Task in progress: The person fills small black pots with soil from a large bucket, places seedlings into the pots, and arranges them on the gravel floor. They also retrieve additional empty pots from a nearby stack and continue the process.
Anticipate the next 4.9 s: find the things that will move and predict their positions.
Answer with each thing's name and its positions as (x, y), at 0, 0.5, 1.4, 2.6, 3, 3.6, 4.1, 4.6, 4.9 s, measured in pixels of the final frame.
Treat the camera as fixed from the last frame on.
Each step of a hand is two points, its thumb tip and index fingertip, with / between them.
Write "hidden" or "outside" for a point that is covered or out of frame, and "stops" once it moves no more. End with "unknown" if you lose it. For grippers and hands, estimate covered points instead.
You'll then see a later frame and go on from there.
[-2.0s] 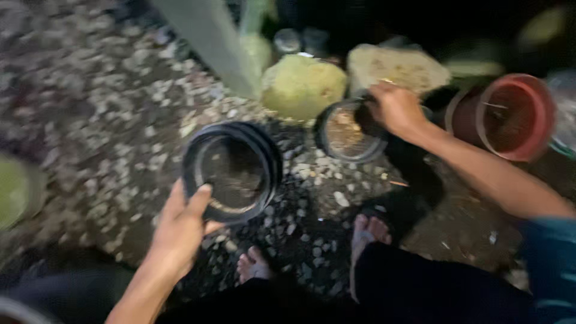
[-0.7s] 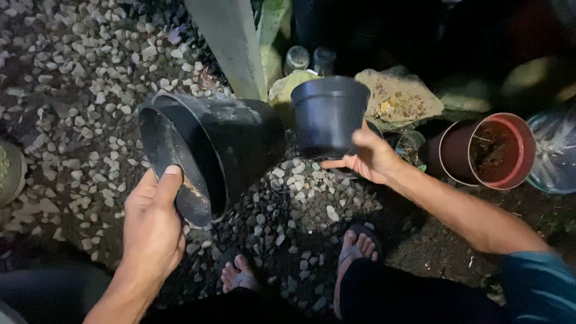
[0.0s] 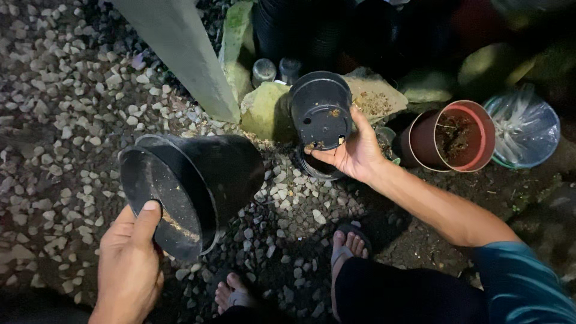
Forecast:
black plastic pot (inner of nested pair): (168, 202) (171, 199) (188, 208) (232, 226) (228, 227) (230, 229) (224, 230) stops
black plastic pot (outer of nested pair): (220, 180) (223, 179) (235, 198) (260, 219) (257, 218) (260, 220) (255, 220) stops
small glossy black pot: (321, 111) (321, 112) (285, 154) (379, 40) (391, 44) (424, 49) (386, 43) (389, 48) (385, 50)
stack of dark pots with a pink-rimmed pot: hidden hidden (372, 36) (372, 36) (388, 43) (396, 46) (387, 41) (388, 46) (386, 47)
left hand: (153, 204)/(172, 195) (153, 204)/(173, 194) (176, 207)/(192, 202) (212, 220)/(217, 210) (209, 221)/(217, 209) (210, 219)/(215, 209) (202, 223)/(208, 210) (201, 221)/(205, 212) (203, 218)/(205, 207)
right hand: (353, 104)/(318, 114) (352, 104)/(315, 117) (301, 191)/(296, 125) (387, 40)/(397, 32) (429, 20)/(434, 7) (423, 43)/(431, 35) (395, 46)/(409, 25) (398, 51)/(413, 23) (402, 49)/(405, 23)

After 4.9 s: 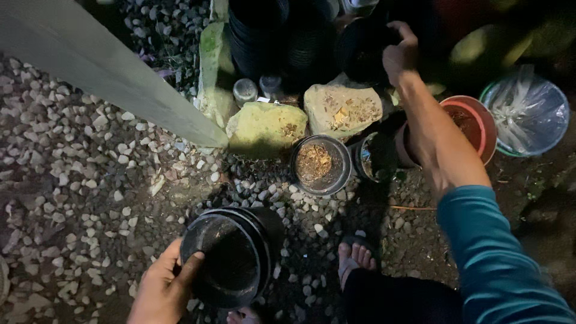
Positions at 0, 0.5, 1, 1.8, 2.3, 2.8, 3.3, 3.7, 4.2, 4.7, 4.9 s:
black plastic pot (inner of nested pair): (222, 258) (224, 258) (221, 262) (226, 251) (218, 256) (217, 255) (223, 246) (258, 217) (264, 238) (261, 222) (250, 223)
black plastic pot (outer of nested pair): (253, 243) (254, 242) (254, 245) (257, 233) (249, 237) (247, 239) (249, 234) (265, 216) (271, 238) (268, 220) (257, 221)
stack of dark pots with a pink-rimmed pot: (362, 52) (348, 48) (358, 52) (353, 50) stops
black pot with many drainage holes: hidden hidden (378, 42) (393, 89) outside (367, 27) (359, 28) (353, 37) stops
left hand: (200, 251)/(201, 238) (201, 251)/(208, 238) (198, 253)/(202, 241) (202, 246)/(204, 237) (193, 255)/(198, 241) (194, 250)/(201, 240) (201, 245)/(210, 231) (235, 232)/(234, 224) (243, 246)/(243, 225) (238, 222)/(232, 203) (229, 229)/(224, 207)
right hand: (385, 44)/(384, 18) (376, 49)/(370, 24) (396, 30)/(394, 6) (352, 79)/(345, 71) outside (377, 20)/(386, 25) (359, 21)/outside (287, 240)/(282, 183) (291, 278)/(295, 222) (294, 273)/(300, 217) (300, 278)/(306, 222)

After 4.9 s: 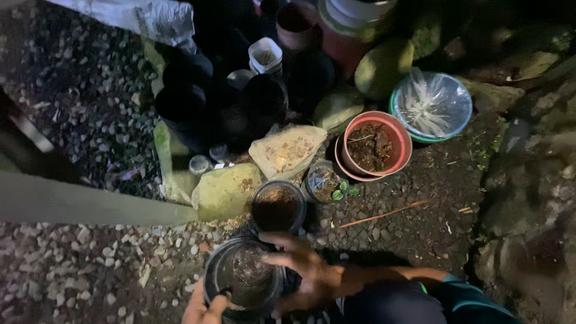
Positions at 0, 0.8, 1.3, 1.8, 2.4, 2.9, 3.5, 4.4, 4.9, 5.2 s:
black plastic pot (inner of nested pair): (243, 277) (222, 293) (233, 287) (174, 310) outside (203, 286) outside hidden hidden hidden
black plastic pot (outer of nested pair): (249, 273) (229, 284) (240, 279) (192, 288) (182, 278) (229, 255) outside hidden hidden hidden
left hand: (222, 289)/(215, 270) (199, 298)/(198, 283) (205, 296)/(205, 276) outside/(157, 310) outside (178, 292)/(176, 267) outside unknown
right hand: (279, 312)/(268, 257) (280, 273)/(283, 267) (293, 242)/(291, 235) (327, 212)/(328, 201) (428, 222)/(428, 214) (331, 322)/(335, 291) (291, 291)/(299, 272) unknown

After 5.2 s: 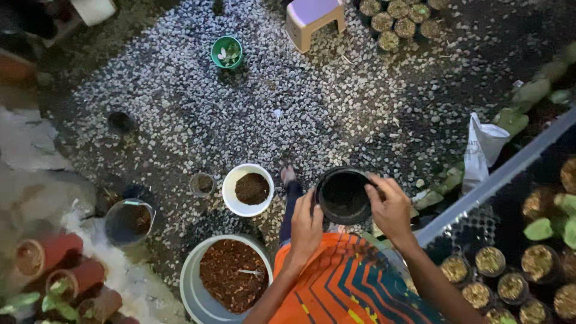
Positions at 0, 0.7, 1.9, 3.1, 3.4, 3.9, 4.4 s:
black plastic pot (inner of nested pair): (345, 195) (336, 115) (309, 3) outside outside outside outside
black plastic pot (outer of nested pair): (345, 195) (335, 114) outside outside outside outside outside
left hand: (316, 203)/(311, 186) (309, 118)/(310, 105) (292, 3)/outside outside outside outside outside
right hand: (369, 185)/(372, 175) (358, 126)/(365, 116) outside outside outside outside outside

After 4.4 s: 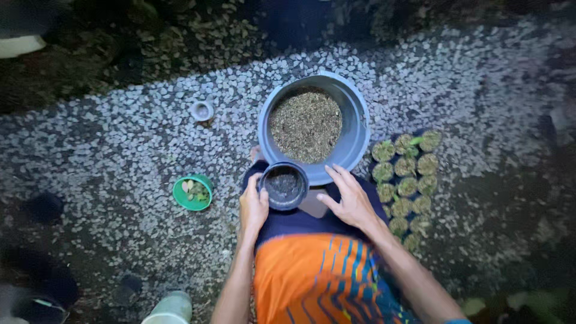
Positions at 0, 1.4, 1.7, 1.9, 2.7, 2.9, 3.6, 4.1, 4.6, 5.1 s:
black plastic pot (inner of nested pair): (284, 186) (214, 128) (210, 133) (185, 125) (288, 117) (288, 118) (290, 121) (284, 124) (294, 132) (305, 125)
black plastic pot (outer of nested pair): (285, 188) (216, 131) (219, 140) stops
left hand: (264, 188)/(260, 173) (201, 130)/(195, 129) (195, 132)/(191, 133) (172, 143)/(173, 145) (272, 120)/(271, 119) (275, 119)/(272, 113) (276, 121)/(276, 112) (271, 120)/(276, 111) (284, 125)/(288, 118) (293, 122)/(295, 118)
right hand: (321, 197)/(331, 167) (303, 144)/(306, 121) (302, 130)/(316, 106) (303, 129)/(308, 110) (298, 137)/(298, 123) (307, 135)/(311, 123) (310, 114)/(310, 109) (297, 148)/(292, 143) (322, 125)/(327, 114) (320, 117)/(325, 113)

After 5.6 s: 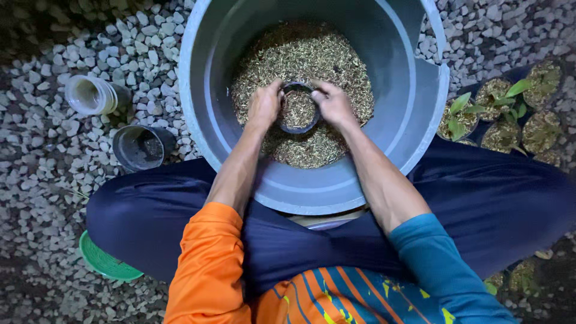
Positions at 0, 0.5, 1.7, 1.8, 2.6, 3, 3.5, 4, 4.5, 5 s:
black plastic pot (inner of nested pair): (297, 109) (295, 112) (300, 102) (302, 101) (295, 102) (277, 94) stops
green leafy seedling: hidden hidden hidden hidden hidden hidden hidden (133, 227) (49, 258) (24, 300)
left hand: (282, 91)/(282, 81) (282, 92)/(286, 84) (287, 99)/(282, 101) (287, 100)/(283, 97) (278, 92)/(270, 93) (153, 73)/(126, 52) (130, 248)/(128, 247) (113, 225)/(110, 228) (61, 257)/(56, 257) (21, 283)/(9, 287)
right hand: (311, 87)/(311, 75) (310, 95)/(307, 87) (308, 95)/(307, 84) (324, 79)/(324, 68) (315, 86)/(304, 75) (330, 68)/(330, 50) (334, 67)/(356, 75) (349, 86)/(360, 81) (336, 84)/(353, 80) (316, 69)/(323, 56)

